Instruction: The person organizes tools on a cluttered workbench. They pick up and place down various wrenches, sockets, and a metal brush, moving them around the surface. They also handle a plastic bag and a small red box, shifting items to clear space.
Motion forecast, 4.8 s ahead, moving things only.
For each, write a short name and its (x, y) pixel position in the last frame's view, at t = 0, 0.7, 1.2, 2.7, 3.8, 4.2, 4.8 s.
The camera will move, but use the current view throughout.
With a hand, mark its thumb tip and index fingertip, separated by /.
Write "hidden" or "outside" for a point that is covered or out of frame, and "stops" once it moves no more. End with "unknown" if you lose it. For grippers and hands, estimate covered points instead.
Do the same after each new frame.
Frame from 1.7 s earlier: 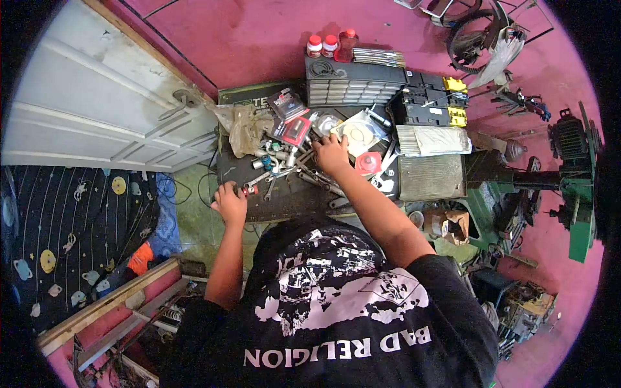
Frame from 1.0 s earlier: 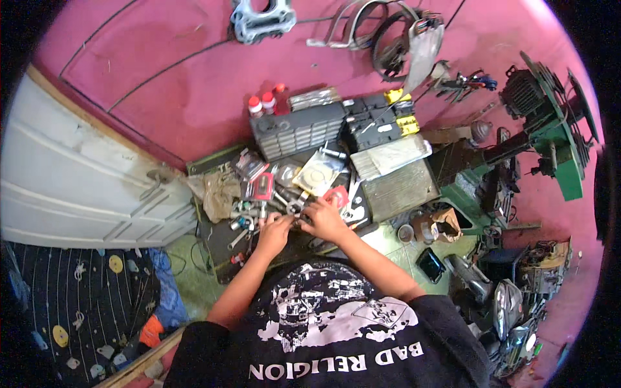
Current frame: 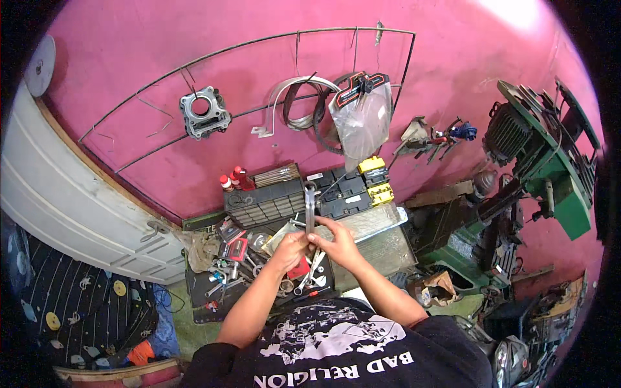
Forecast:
dark steel wrench: (310, 213) (323, 99) (313, 110) (312, 117) stops
small red packet: (299, 269) (299, 269) (299, 269) (299, 269) (275, 268) stops
left hand: (308, 234)/(316, 240) (319, 123)/(329, 123) (309, 130)/(318, 129) (287, 291)/(281, 280) (255, 273)/(249, 271) (254, 259)/(255, 263) (226, 241)/(223, 241)
right hand: (310, 236)/(320, 213) (322, 119)/(312, 120) (314, 124)/(306, 126) (327, 275)/(326, 264) (289, 268)/(280, 261) (268, 256)/(266, 250) (243, 263)/(241, 257)

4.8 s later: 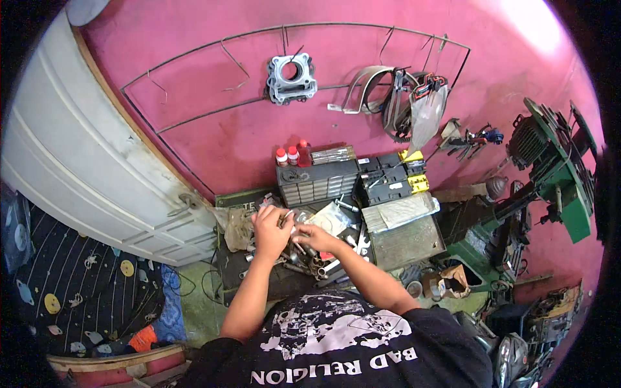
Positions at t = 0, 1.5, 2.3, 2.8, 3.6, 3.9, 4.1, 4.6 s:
offset ring wrench: (291, 233) (302, 122) (297, 131) stops
large silver combination wrench: (335, 263) (335, 263) (335, 263) (335, 263) (333, 264) (317, 265) (305, 269) (301, 265)
left hand: (288, 215)/(285, 215) (302, 111)/(300, 112) (325, 274)/(319, 259) (320, 279)/(319, 268) (314, 281)/(312, 270) (297, 266)/(294, 261) (280, 257)/(280, 256) (265, 256)/(269, 259)
right hand: (293, 242)/(289, 235) (304, 140)/(305, 135) (356, 261)/(354, 248) (352, 265)/(349, 250) (348, 262)/(345, 252) (334, 271)/(330, 265) (320, 284)/(319, 278) (327, 276)/(327, 270)

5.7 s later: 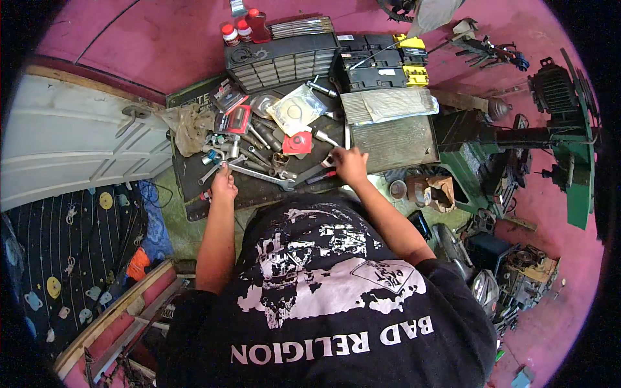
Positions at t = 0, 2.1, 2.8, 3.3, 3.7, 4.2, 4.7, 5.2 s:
large silver combination wrench: (257, 175) (239, 179) stops
wide silver wrench: hidden hidden (291, 123) (291, 123) (291, 123) (291, 123) (294, 123) (309, 129)
white and yellow gasket packet: (296, 109) (292, 108) (319, 97) (352, 135) (332, 151) stops
left hand: (222, 161)/(226, 168) (294, 162)/(284, 138) (297, 153)/(279, 140) (298, 149)/(285, 137) (291, 153)/(286, 149) (289, 149)/(283, 136) (291, 132)/(285, 128) (270, 145)/(274, 139)
right hand: (336, 160)/(334, 155) (290, 142)/(287, 126) (332, 108)/(336, 105) (364, 153)/(363, 147) (340, 165)/(338, 159) (301, 135)/(304, 126) (308, 138)/(312, 133) (329, 140)/(329, 143)

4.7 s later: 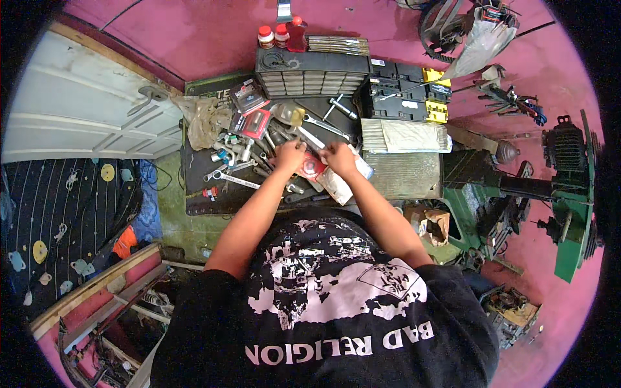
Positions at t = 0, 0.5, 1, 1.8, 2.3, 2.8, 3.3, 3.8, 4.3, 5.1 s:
large silver combination wrench: (245, 182) (245, 182) (256, 184) (255, 173) (263, 178) (278, 175) (277, 183) (280, 172) (314, 42) outside
wide silver wrench: (311, 138) (325, 147) (317, 140) (322, 147) stops
left hand: (305, 145)/(300, 139) (283, 154)/(287, 149) (251, 180)/(242, 174) (257, 170)/(261, 170) (251, 171)/(253, 167) (266, 173)/(268, 170) (263, 180)/(266, 176) (267, 165)/(269, 163) (309, 24)/(313, 23) outside
right hand: (321, 154)/(325, 150) (341, 160)/(340, 163) (312, 167)/(312, 154) (287, 193)/(284, 185) (297, 191)/(293, 175) (314, 181)/(314, 186) (316, 194)/(321, 192) (323, 171)/(323, 187) (338, 114)/(310, 108) (324, 15)/(314, 15)

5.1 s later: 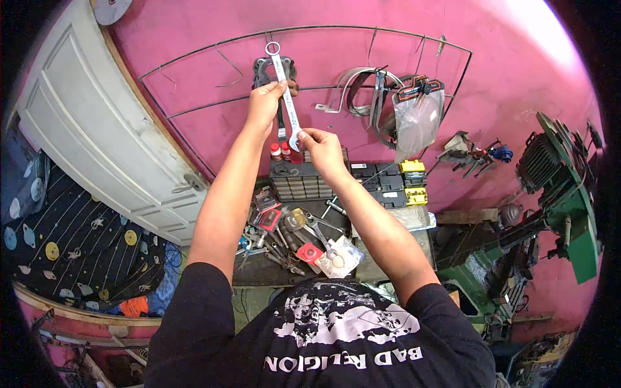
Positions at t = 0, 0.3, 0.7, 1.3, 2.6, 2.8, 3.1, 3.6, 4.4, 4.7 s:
large silver combination wrench: (285, 95) (286, 109) (283, 106) (283, 132) stops
shiny silver combination wrench: hidden hidden hidden hidden (345, 252) (345, 252) (345, 252) (336, 258) (296, 257) (295, 238)
white and yellow gasket packet: (340, 258) (340, 258) (340, 258) (341, 256) (253, 226) stops
left hand: (285, 81)/(295, 85) (283, 96)/(291, 99) (280, 139)/(280, 139) (340, 267)/(332, 262) (246, 241)/(243, 243) (271, 252)/(265, 249) (326, 277)/(336, 265) (334, 258)/(339, 254) (286, 250)/(288, 250) (285, 235)/(288, 234)
right hand: (299, 135)/(295, 135) (298, 142)/(292, 144) (308, 181)/(303, 180) (345, 266)/(360, 259) (357, 253)/(360, 249) (345, 279)/(347, 281) (331, 277)/(335, 282) (343, 267)/(344, 262) (323, 273)/(318, 266) (324, 264)/(320, 259)

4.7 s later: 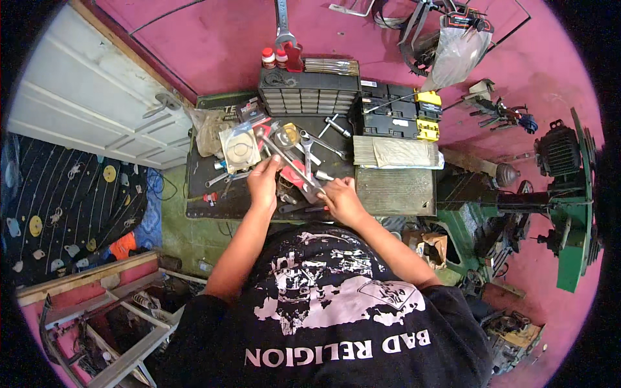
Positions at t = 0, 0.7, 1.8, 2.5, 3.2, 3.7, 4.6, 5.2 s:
shiny silver combination wrench: (289, 163) (298, 134) outside (285, 20) stops
white and yellow gasket packet: (240, 147) (240, 147) (240, 147) (244, 145) (348, 176) (340, 182) (340, 182) hidden
brownish plastic bag: (210, 130) (210, 130) (210, 130) (210, 130) (205, 129) (223, 147) (308, 156) (331, 176)
left hand: (277, 158)/(280, 157) (296, 125)/(299, 118) outside (248, 156)/(235, 154) (212, 149)/(194, 145) (246, 192)/(243, 184) (287, 185)/(280, 179) (298, 192)/(297, 187)
right hand: (321, 196)/(317, 189) (300, 167)/(298, 161) (295, 42)/(291, 30) (273, 164)/(278, 158) (359, 194)/(357, 194) (278, 188)/(281, 159) (351, 163)/(344, 155) (369, 185)/(369, 173)

